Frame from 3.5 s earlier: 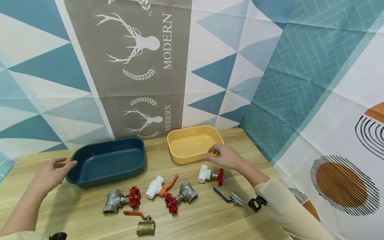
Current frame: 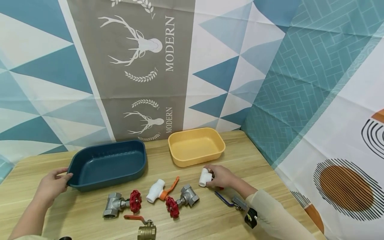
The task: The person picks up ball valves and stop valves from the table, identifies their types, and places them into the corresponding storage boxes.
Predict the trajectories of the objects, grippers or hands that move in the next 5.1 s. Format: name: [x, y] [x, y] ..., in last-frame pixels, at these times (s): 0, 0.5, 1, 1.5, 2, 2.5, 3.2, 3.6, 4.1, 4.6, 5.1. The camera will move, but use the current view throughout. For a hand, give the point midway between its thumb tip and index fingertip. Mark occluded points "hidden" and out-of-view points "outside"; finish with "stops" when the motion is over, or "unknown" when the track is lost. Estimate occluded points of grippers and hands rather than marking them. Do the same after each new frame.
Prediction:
white plastic stop valve with red handwheel: [210, 178] [209, 178] [205, 176] [202, 176] [197, 175] [191, 174] [185, 172] [182, 171] [176, 170] [170, 168] [165, 167]
right hand: [201, 178] [200, 177] [196, 176] [192, 176] [187, 175] [180, 174] [174, 172] [171, 171] [165, 169] [159, 168] [154, 166]

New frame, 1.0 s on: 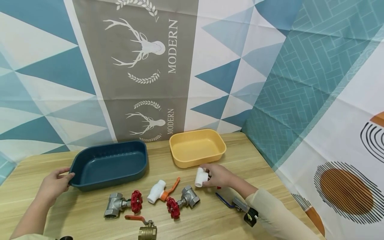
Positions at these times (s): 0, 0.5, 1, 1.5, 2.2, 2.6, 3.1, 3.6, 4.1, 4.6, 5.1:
white plastic stop valve with red handwheel: [206, 177] [203, 177] [198, 176] [192, 174] [186, 172] [183, 172] [178, 171] [172, 169] [167, 168] [162, 166] [158, 166]
right hand: [197, 177] [193, 177] [188, 176] [181, 175] [176, 173] [172, 171] [167, 170] [161, 169] [156, 167] [151, 166] [146, 167]

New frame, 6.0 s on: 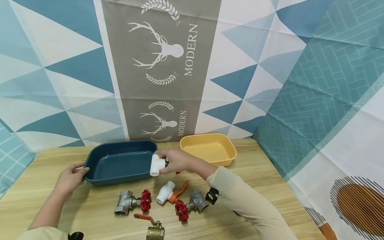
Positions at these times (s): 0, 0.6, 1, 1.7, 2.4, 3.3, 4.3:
white plastic stop valve with red handwheel: [163, 165] [158, 165] [155, 164] [152, 162] [147, 161] [143, 160] [136, 160]
right hand: [152, 164] [147, 164] [143, 163] [140, 162] [136, 160] [131, 160] [124, 160]

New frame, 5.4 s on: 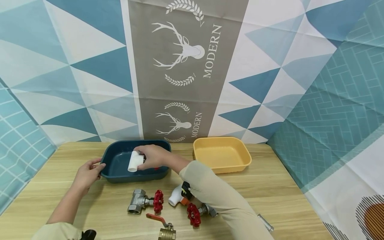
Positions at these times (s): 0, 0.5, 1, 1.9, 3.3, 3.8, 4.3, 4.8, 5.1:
white plastic stop valve with red handwheel: [142, 161] [137, 162] [135, 162] [133, 163] [128, 165] stops
right hand: [130, 160] [126, 161] [124, 161] [122, 163] [117, 165] stops

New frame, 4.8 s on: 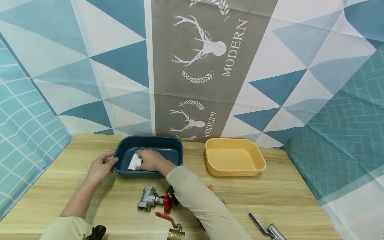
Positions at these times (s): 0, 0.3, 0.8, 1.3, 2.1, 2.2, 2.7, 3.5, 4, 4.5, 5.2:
right hand: [129, 162] [130, 163] [130, 163] [130, 163] [136, 161] [136, 161] [142, 163] [152, 168] [159, 172] [169, 175] [185, 183]

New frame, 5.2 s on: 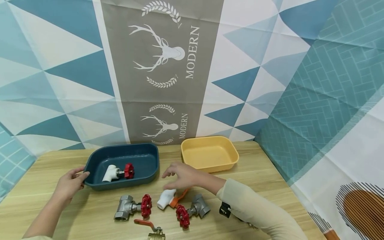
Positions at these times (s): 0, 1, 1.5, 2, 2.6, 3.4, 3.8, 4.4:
right hand: [159, 185] [178, 200] [184, 205] [185, 210] [188, 214] [190, 218] stops

